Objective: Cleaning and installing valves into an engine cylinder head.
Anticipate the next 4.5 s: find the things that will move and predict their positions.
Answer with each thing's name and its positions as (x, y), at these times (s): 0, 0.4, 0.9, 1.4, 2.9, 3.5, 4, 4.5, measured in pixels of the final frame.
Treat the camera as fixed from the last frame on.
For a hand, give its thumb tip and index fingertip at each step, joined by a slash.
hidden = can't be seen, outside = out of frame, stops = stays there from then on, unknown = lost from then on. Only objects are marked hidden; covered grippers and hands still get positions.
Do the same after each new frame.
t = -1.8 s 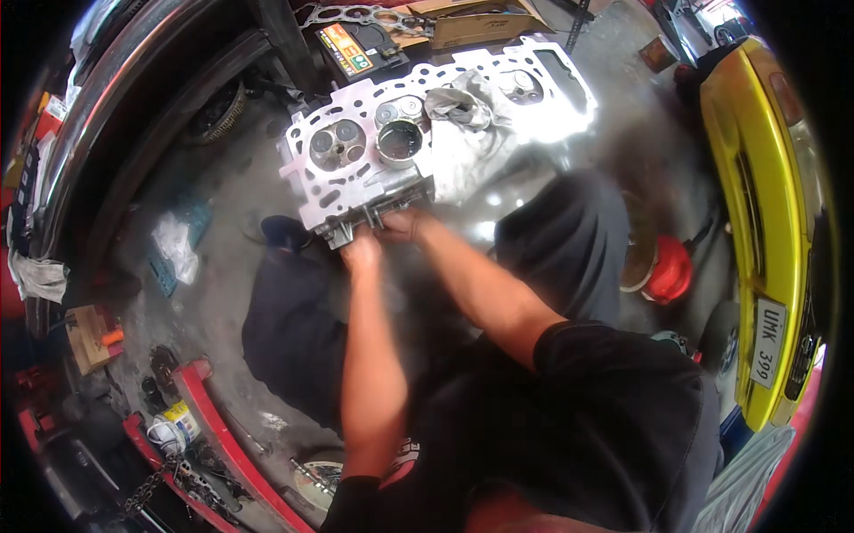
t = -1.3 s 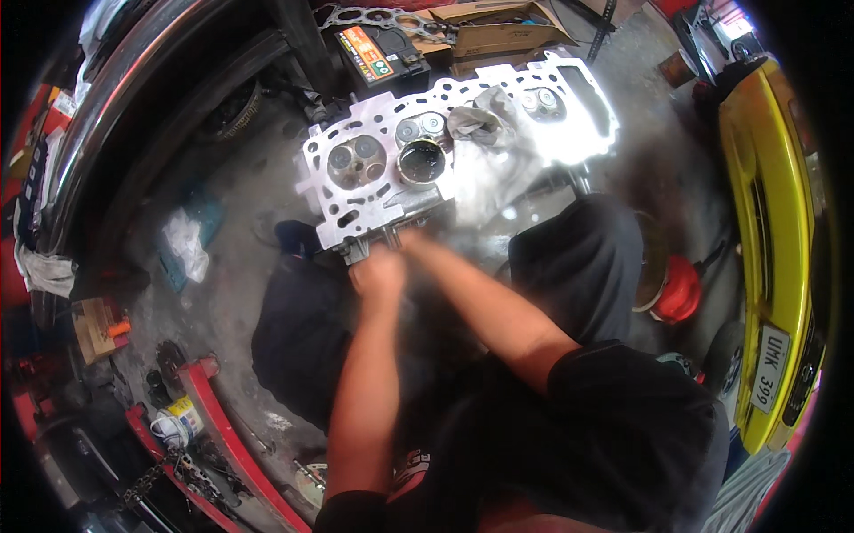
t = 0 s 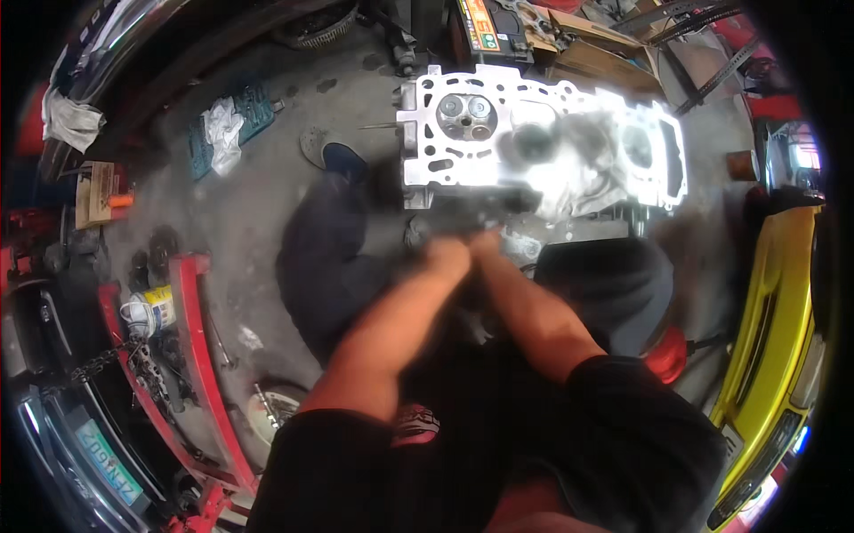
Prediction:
metal engine valve: hidden hidden hidden hidden outside (411, 128) (385, 167) (405, 206)
dirty white rag: (584, 163) (584, 163) (584, 163) (584, 163) (584, 163) (576, 161) (658, 161) hidden
left hand: (448, 233)/(443, 232) (428, 264)/(422, 252) (340, 205)/(329, 196) (414, 114)/(414, 77) outside (372, 159)/(355, 124) (351, 208)/(337, 181) (401, 242)/(389, 225)
right hand: (466, 225)/(487, 220) (429, 193)/(432, 180) (463, 175)/(424, 144) (451, 168)/(422, 154) (457, 184)/(418, 169) (580, 137)/(595, 122) (640, 155)/(628, 153) (467, 291)/(401, 260)

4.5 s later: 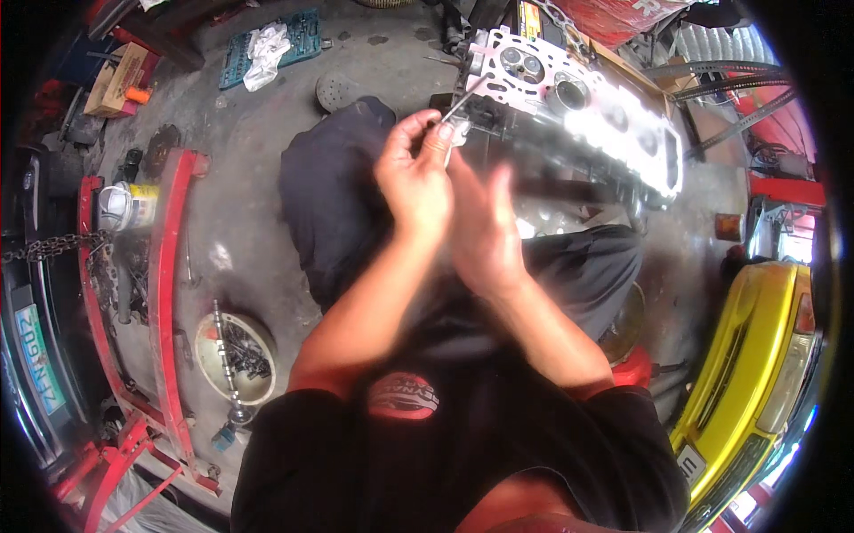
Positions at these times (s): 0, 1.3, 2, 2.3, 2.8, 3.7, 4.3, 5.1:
metal engine valve: (462, 101) (485, 177) (496, 173) (489, 184) (525, 135) (479, 96) (483, 96) (476, 111)
dirty white rag: hidden (420, 198) (447, 208) (444, 156) (406, 200) stops
left hand: (449, 128)/(440, 116) (493, 187)/(495, 167) (442, 180)/(445, 171) (443, 177)/(444, 143) (297, 272)/(288, 256) unknown
right hand: (507, 170)/(438, 152) (520, 148)/(511, 155) (509, 153)/(496, 162) (507, 160)/(493, 167) (521, 93)/(517, 102) (475, 64)/(465, 77) (485, 68)/(468, 82) (481, 80)/(459, 97)

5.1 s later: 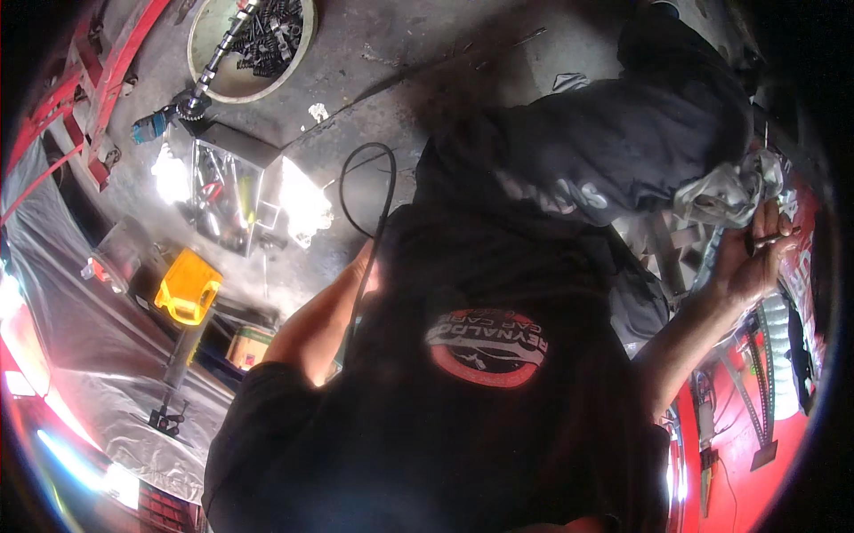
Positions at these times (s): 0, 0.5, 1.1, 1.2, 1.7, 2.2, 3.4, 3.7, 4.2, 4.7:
metal engine valve: (773, 240) (764, 258) (751, 281) (753, 290) (754, 286) (754, 298) (749, 276) (754, 286) (752, 295) (758, 273)
dirty white rag: (723, 192) (723, 192) (706, 177) (706, 200) (733, 242) (711, 190) (736, 221) (727, 201) (734, 222) (752, 226)
right hand: (793, 251)/(783, 229) (757, 245)/(749, 231) (764, 298)/(751, 273) (766, 310)/(755, 283) (764, 301)/(753, 279) (761, 309)/(756, 295) (752, 292)/(749, 283) (753, 302)/(751, 292) (758, 287)/(753, 293) (762, 281)/(753, 284)

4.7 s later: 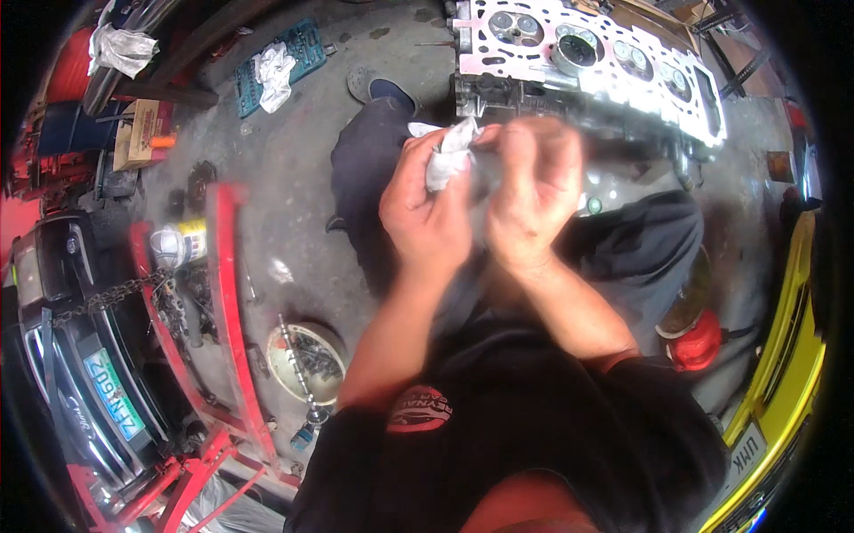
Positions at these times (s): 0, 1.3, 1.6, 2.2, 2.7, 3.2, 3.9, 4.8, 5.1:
metal engine valve: (491, 143) (485, 146) (539, 122) (501, 132) (474, 143) (472, 139) hidden hidden hidden
dirty white rag: (448, 152) (451, 168) (462, 191) (465, 102) (418, 99) (424, 88) (486, 39) (484, 36) (440, 33)
left hand: (463, 163)/(452, 129) (459, 182)/(450, 151) (434, 162)/(439, 141) (460, 111)/(437, 90) (418, 109)/(389, 91) (393, 105)/(382, 90) (485, 43)/(489, 27) (462, 48)/(482, 44) (463, 12)/(456, 24)
right hand: (502, 131)/(517, 141) (498, 119)/(504, 134) (543, 107)/(524, 118) (514, 112)/(504, 118) (473, 130)/(478, 138) (476, 131)/(466, 134) (446, 127)/(454, 119) (451, 120)/(461, 116) (452, 116)/(459, 114)

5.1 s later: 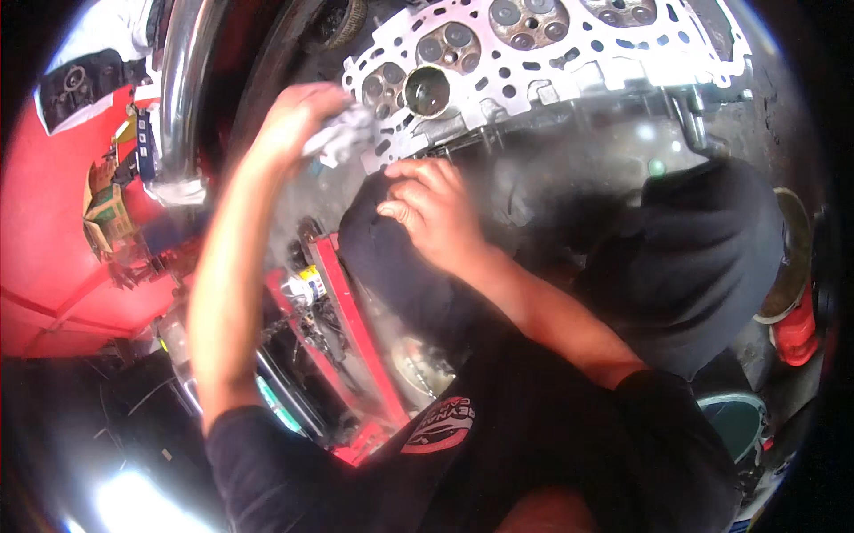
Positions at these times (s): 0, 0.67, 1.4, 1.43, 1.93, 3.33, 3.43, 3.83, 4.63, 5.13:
dirty white rag: (342, 135) (379, 109) (381, 103) (381, 104) (375, 103) (360, 133) (307, 143) (367, 184) (365, 110) (365, 136)
left hand: (343, 101)/(353, 108) (377, 120)/(378, 105) (374, 131)/(385, 100) (371, 134)/(384, 102) (373, 116)/(371, 107) (331, 104)/(345, 109) (285, 141)/(300, 133) (373, 208)/(359, 167) (352, 138)/(378, 111) (379, 128)/(388, 122)
right hand: (385, 211)/(396, 200) (387, 212)/(397, 199) (390, 213)/(399, 200) (390, 213)/(399, 200) (389, 209)/(399, 198) (396, 212)/(408, 202) (383, 231)/(396, 220) (392, 193)/(379, 198) (390, 214)/(399, 205) (390, 216)/(399, 207)

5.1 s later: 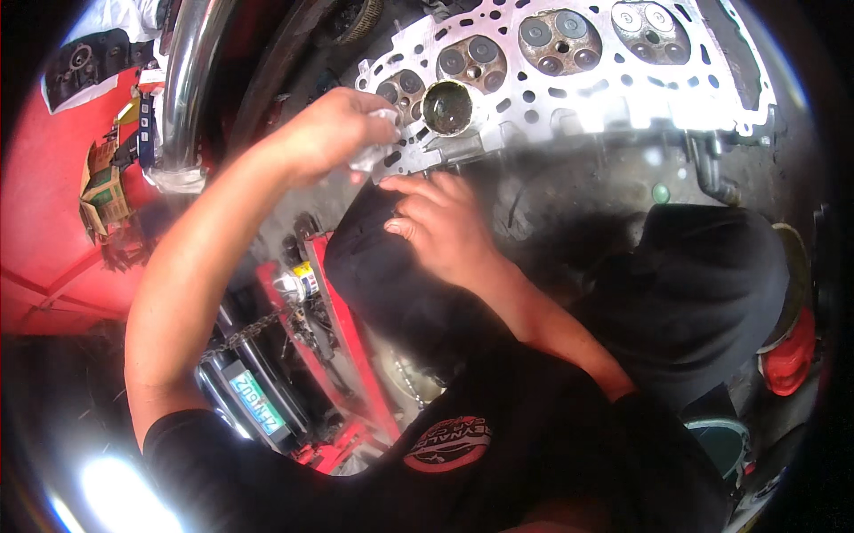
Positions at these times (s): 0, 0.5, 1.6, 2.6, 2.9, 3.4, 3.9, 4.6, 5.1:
metal engine valve: hidden (428, 260) (323, 91) (392, 26) (375, 39) (344, 42) (227, 177) (297, 111) (334, 84)
dirty white rag: (375, 144) (259, 214) hidden hidden hidden hidden (360, 262) (361, 287) hidden
left hand: (391, 137)/(400, 130) (250, 209)/(255, 191) (420, 247)/(422, 253) (462, 289)/(464, 292) (461, 296)/(461, 303) (454, 294)/(456, 296) (356, 277)/(348, 258) (368, 286)/(358, 284) (462, 317)/(463, 312)
right hand: (394, 228)/(404, 219) (429, 211)/(422, 211) (315, 95)/(348, 76) (387, 21)/(404, 30) (376, 35)/(393, 43) (331, 37)/(354, 50) (221, 183)/(225, 167) (244, 225)/(257, 201) (337, 94)/(357, 84)

